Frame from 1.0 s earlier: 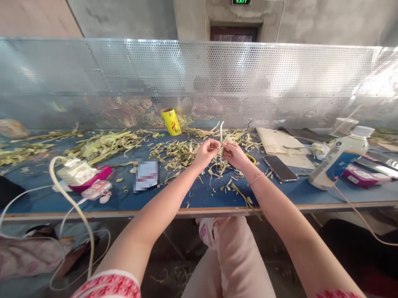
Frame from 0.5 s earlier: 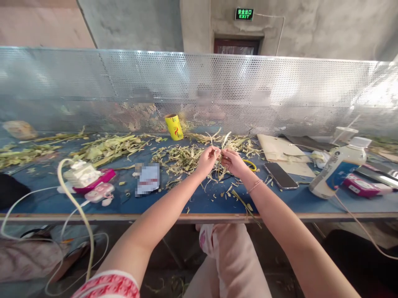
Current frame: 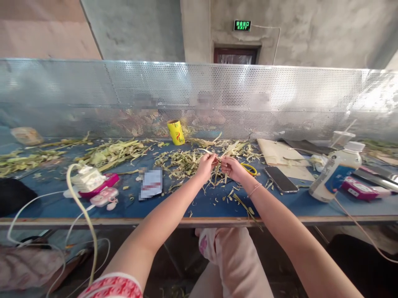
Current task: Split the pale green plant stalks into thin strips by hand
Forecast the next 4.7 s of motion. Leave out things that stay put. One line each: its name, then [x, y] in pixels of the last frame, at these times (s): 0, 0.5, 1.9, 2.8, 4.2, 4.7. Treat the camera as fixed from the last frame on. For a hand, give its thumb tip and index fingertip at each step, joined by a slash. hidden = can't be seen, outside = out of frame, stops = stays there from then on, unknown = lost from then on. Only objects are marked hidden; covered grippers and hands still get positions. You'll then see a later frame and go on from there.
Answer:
pale green plant stalk: [218, 158] [218, 159] [220, 157] [221, 158] [224, 155] [227, 153]
left hand: [218, 153]/[216, 157] [221, 156]/[217, 155] [221, 156]/[219, 159] [223, 158]/[222, 161] [220, 153]/[219, 158] [224, 155]/[223, 159]
right hand: [220, 161]/[223, 161] [221, 161]/[223, 160] [222, 155]/[224, 157] [222, 159]/[225, 161] [223, 154]/[225, 157] [225, 151]/[229, 155]

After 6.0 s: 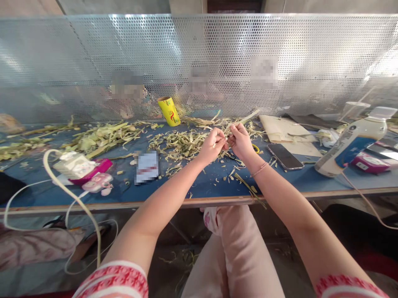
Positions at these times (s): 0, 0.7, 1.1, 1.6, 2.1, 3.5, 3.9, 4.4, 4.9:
pale green plant stalk: [232, 130] [232, 129] [233, 128] [230, 126] [228, 132] [222, 129] [224, 130] [223, 131] [221, 131]
left hand: [229, 139]/[223, 139] [213, 128]/[221, 141] [216, 128]/[222, 134] [222, 132]/[221, 130] [225, 139]/[222, 141] [220, 130]/[217, 135] [222, 135]/[218, 135] [226, 141]/[221, 142] [221, 135]/[218, 137]
right hand: [230, 123]/[233, 129] [230, 122]/[234, 127] [230, 123]/[234, 127] [226, 126]/[231, 131] [223, 131]/[229, 135] [215, 146]/[213, 148] [219, 138]/[218, 139] [223, 134]/[223, 135] [223, 135]/[224, 134]

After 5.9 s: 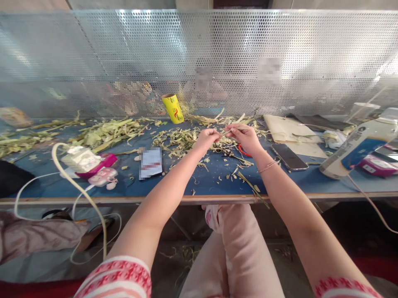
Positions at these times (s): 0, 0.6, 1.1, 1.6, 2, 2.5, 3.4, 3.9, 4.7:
left hand: [221, 135]/[220, 138] [232, 141]/[226, 147] [224, 130]/[220, 136] [229, 139]/[222, 146] [231, 145]/[223, 149] [228, 143]/[222, 144] [231, 136]/[221, 129] stops
right hand: [230, 129]/[227, 129] [227, 131]/[233, 137] [236, 125]/[235, 122] [236, 126]/[240, 117] [227, 131]/[229, 133] [226, 133]/[228, 135] [230, 137]/[237, 138] [228, 133]/[236, 137] [229, 133]/[238, 136]

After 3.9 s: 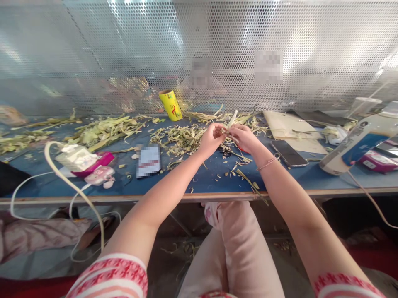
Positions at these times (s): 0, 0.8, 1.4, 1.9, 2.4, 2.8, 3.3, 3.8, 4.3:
pale green plant stalk: [228, 127] [227, 130] [228, 129] [228, 130] [227, 128] [226, 129] [226, 132] [223, 130] [218, 133]
left hand: [229, 134]/[223, 129] [231, 132]/[221, 128] [232, 134]/[222, 129] [229, 133]/[225, 128] [224, 129]/[223, 129] [221, 130]/[217, 128] [221, 130]/[218, 133] [212, 124]/[211, 129] unknown
right hand: [227, 130]/[235, 134] [227, 129]/[237, 133] [225, 131]/[236, 135] [224, 133]/[239, 137] [222, 133]/[235, 137] [227, 123]/[231, 130] [230, 125]/[232, 132] [225, 126]/[228, 133] [217, 133]/[218, 137]

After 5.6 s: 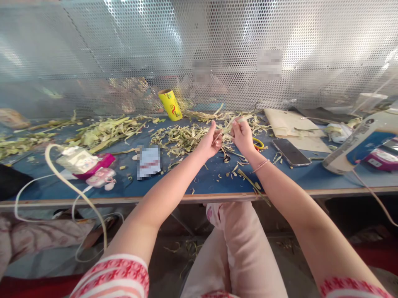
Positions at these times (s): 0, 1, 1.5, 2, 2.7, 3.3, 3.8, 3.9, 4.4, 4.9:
pale green plant stalk: [229, 127] [221, 128] [222, 128] [227, 127] [220, 128] [225, 129] [221, 129] [221, 128] [227, 127] [225, 127]
left hand: [213, 117]/[219, 132] [217, 123]/[215, 129] [221, 123]/[216, 131] [224, 126]/[220, 132] [210, 121]/[210, 129] [222, 126]/[218, 134] [218, 125]/[215, 131] [219, 122]/[214, 130] [224, 121]/[219, 131] [223, 125]/[218, 134]
right hand: [232, 121]/[232, 126] [222, 129]/[226, 133] [224, 128]/[227, 133] [231, 123]/[234, 127] [225, 127]/[229, 130] [225, 126]/[229, 130] [222, 129]/[225, 133] [223, 127]/[227, 132] [231, 119]/[231, 126] [224, 126]/[229, 134]

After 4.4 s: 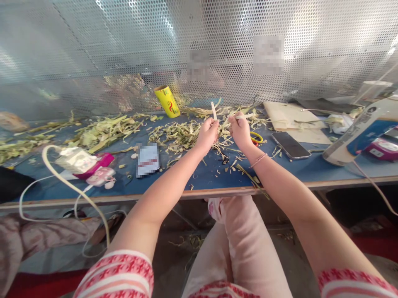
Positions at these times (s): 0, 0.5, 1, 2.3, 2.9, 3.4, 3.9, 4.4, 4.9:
right hand: [228, 113]/[229, 121] [221, 121]/[226, 129] [218, 123]/[223, 129] [223, 114]/[228, 123] [223, 113]/[228, 122] [226, 113]/[229, 122] [226, 113]/[230, 122] [224, 114]/[228, 121] [219, 119]/[224, 126]

